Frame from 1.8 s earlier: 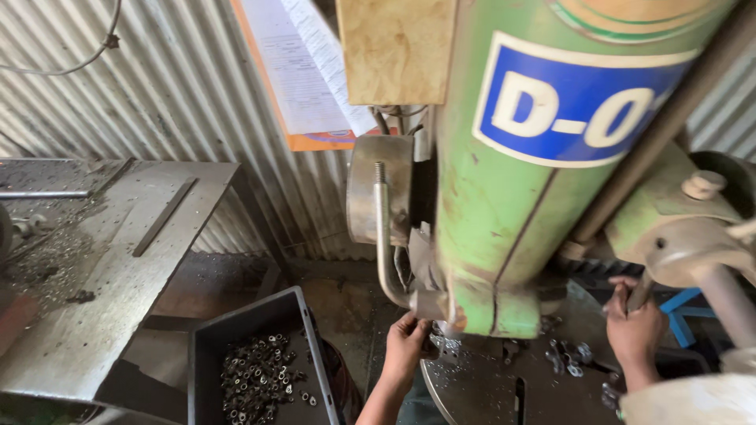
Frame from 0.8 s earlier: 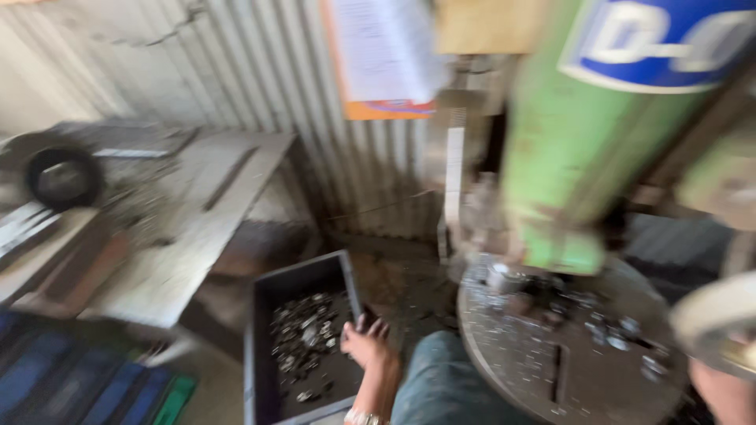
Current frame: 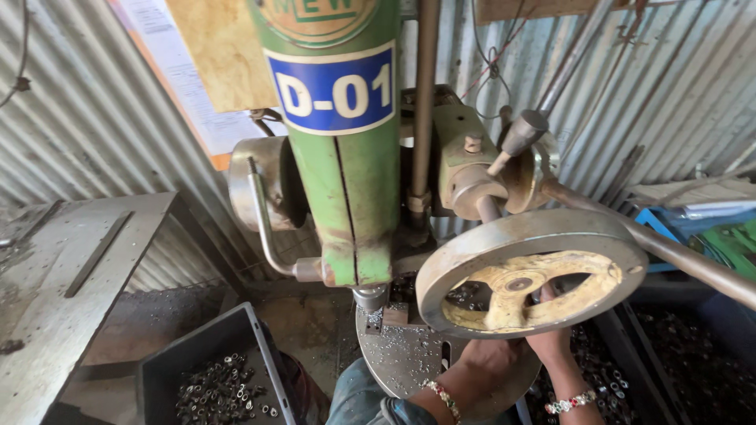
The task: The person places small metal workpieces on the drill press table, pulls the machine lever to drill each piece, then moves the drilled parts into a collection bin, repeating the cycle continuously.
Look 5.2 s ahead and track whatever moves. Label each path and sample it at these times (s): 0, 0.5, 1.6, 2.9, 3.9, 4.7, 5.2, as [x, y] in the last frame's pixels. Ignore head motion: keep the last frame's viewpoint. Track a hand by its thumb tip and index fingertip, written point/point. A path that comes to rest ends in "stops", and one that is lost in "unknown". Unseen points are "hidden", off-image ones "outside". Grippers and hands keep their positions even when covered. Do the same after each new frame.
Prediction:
steel drill press feed lever: [546, 290] hidden [552, 252] hidden [509, 233] hidden hidden
small metal workpiece: hidden [414, 353] [378, 308] [362, 305] [371, 307] [369, 301] [342, 367]
left hand: [521, 358]/[525, 349] [432, 350]/[409, 333] [373, 308]/[378, 304] [353, 298]/[356, 312] [371, 301]/[371, 307] [368, 293]/[367, 305] [326, 350]/[331, 347]
right hand: [513, 297]/[533, 266] [516, 288]/[532, 272] [536, 251]/[528, 240] [530, 288]/[530, 278] [507, 215]/[515, 216] unknown

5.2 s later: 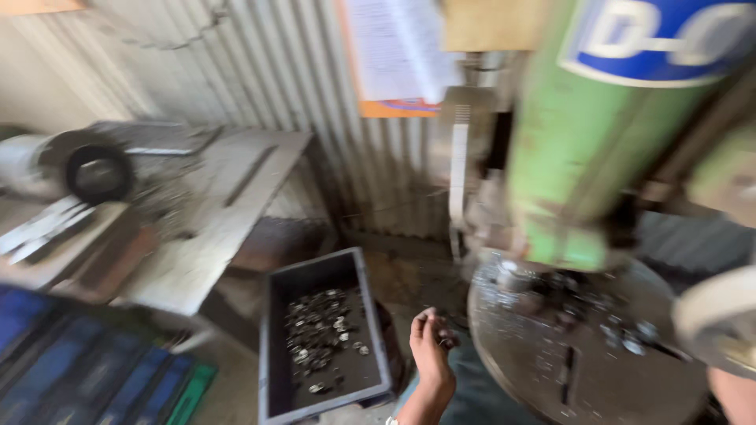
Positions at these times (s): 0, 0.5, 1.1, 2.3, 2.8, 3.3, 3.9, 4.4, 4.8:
steel drill press feed lever: hidden hidden hidden [742, 274] [749, 284] outside outside [755, 269] [742, 264]
small metal workpiece: hidden hidden [494, 333] [481, 286] [483, 288] [488, 289] [490, 291] [470, 283] [477, 287]
left hand: [431, 314]/[436, 312] [572, 344]/[574, 312] [508, 339]/[501, 317] [471, 296]/[471, 283] [476, 299]/[478, 288] [483, 288]/[484, 275] [489, 291]/[488, 290] [462, 278]/[465, 289] [471, 278]/[472, 290]
right hand: [700, 322]/[723, 314] [668, 328]/[700, 305] [702, 316]/[702, 294] [719, 331]/[730, 304] [707, 323]/[725, 303] [708, 313]/[718, 295] [674, 193]/[693, 180] [701, 302]/[694, 306] [698, 308]/[693, 308]

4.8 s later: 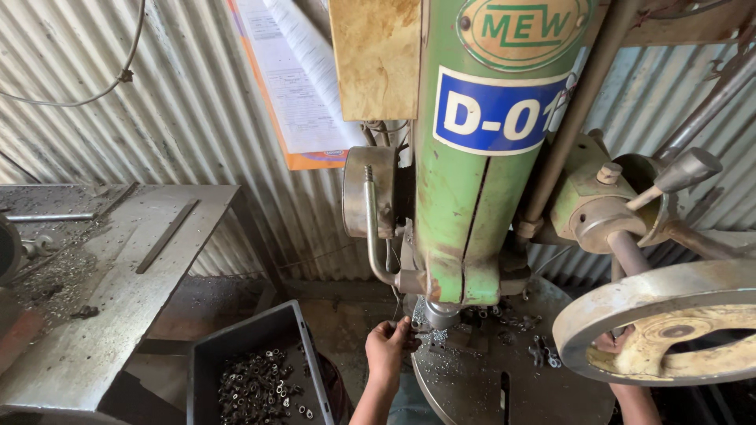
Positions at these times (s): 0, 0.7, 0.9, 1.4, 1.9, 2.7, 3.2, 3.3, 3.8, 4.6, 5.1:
steel drill press feed lever: [618, 274] [609, 276] hidden hidden hidden hidden hidden hidden [618, 306] [640, 276] [622, 268]
small metal workpiece: [413, 326] [424, 325] [425, 327] [357, 325] hidden hidden hidden hidden hidden hidden hidden
small metal workpiece: hidden hidden hidden hidden hidden hidden hidden hidden [485, 359] [415, 323] [428, 325]
left hand: [407, 318]/[409, 330] [424, 320]/[429, 328] [425, 313]/[432, 322] [343, 331]/[356, 329] [495, 418]/[492, 406] [563, 353]/[565, 336] [575, 350]/[566, 339] [573, 351]/[567, 338] [487, 363]/[479, 348] [420, 324]/[422, 321] [427, 326]/[429, 323]
right hand: [595, 316]/[592, 317] [584, 265]/[582, 264] [570, 226]/[577, 214] unknown

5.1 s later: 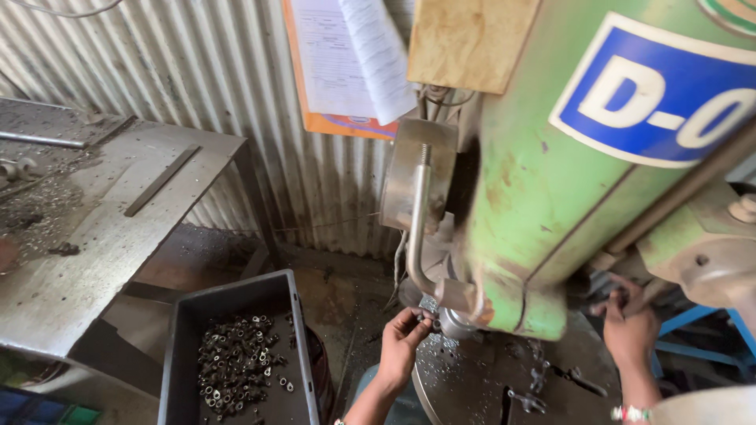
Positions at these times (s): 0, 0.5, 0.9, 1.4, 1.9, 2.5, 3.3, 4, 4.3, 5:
steel drill press feed lever: [644, 295] [638, 297] [647, 290] [642, 295] hidden hidden hidden [658, 292] [659, 312] [637, 291]
small metal workpiece: [430, 320] [430, 317] [415, 314] [426, 315] [425, 317] [311, 303] hidden hidden hidden hidden
left hand: [428, 321]/[431, 319] [419, 313]/[420, 312] [411, 301]/[411, 315] [423, 304]/[422, 315] [426, 306]/[429, 309] [315, 315]/[330, 312] [522, 400]/[522, 386] [433, 316]/[428, 320] [433, 309]/[435, 316] [433, 308]/[418, 318]
right hand: [612, 289]/[612, 292] [594, 299]/[607, 294] [605, 340]/[628, 329] [607, 326]/[611, 328] [592, 241]/[605, 226] [618, 357]/[628, 336] [588, 329]/[590, 321] [611, 347]/[624, 340] [615, 329]/[628, 321] [600, 292]/[605, 288]

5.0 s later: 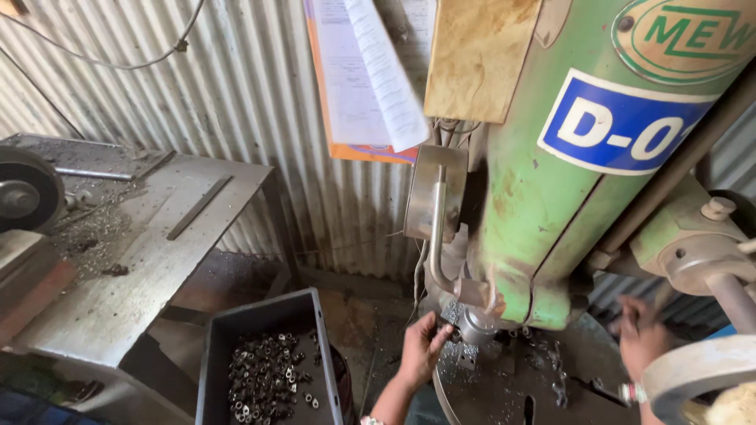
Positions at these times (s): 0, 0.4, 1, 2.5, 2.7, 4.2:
steel drill press feed lever: [657, 305] [678, 304] [659, 348] [640, 304] hidden hidden
small metal workpiece: [448, 328] [439, 317] [430, 325] [441, 329] hidden hidden
left hand: [454, 324]/[439, 334] [442, 309]/[427, 327] [425, 303]/[429, 321] [443, 321]/[442, 330] [446, 317]/[444, 326] [446, 422]/outside
right hand: [619, 306]/[624, 303] [640, 359]/[663, 345] [631, 354]/[640, 348] [616, 285]/[621, 284] [602, 239]/[620, 225] unknown

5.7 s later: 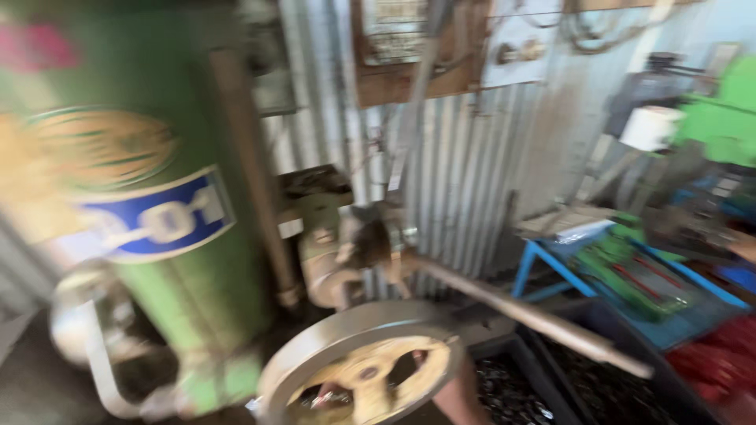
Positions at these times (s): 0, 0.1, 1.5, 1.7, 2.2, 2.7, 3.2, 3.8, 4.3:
steel drill press feed lever: hidden hidden hidden hidden [448, 332] [455, 315] [451, 314] [446, 268] [454, 277]
small metal workpiece: hidden hidden hidden hidden hidden [368, 375] [363, 392] outside [280, 411]
left hand: [380, 360]/[370, 343] [385, 359]/[375, 341] [410, 411]/[386, 389] [415, 408]/[394, 405] [391, 376]/[381, 381] [371, 361]/[373, 360] [375, 392]/[367, 377] outside [283, 418]/[275, 405]
right hand: [412, 352]/[421, 339] [412, 355]/[422, 340] [420, 345]/[430, 318] [424, 350]/[441, 310] [432, 338]/[442, 316] [438, 344]/[446, 313] [438, 344]/[445, 320] [442, 341]/[455, 310] [443, 340]/[457, 332]

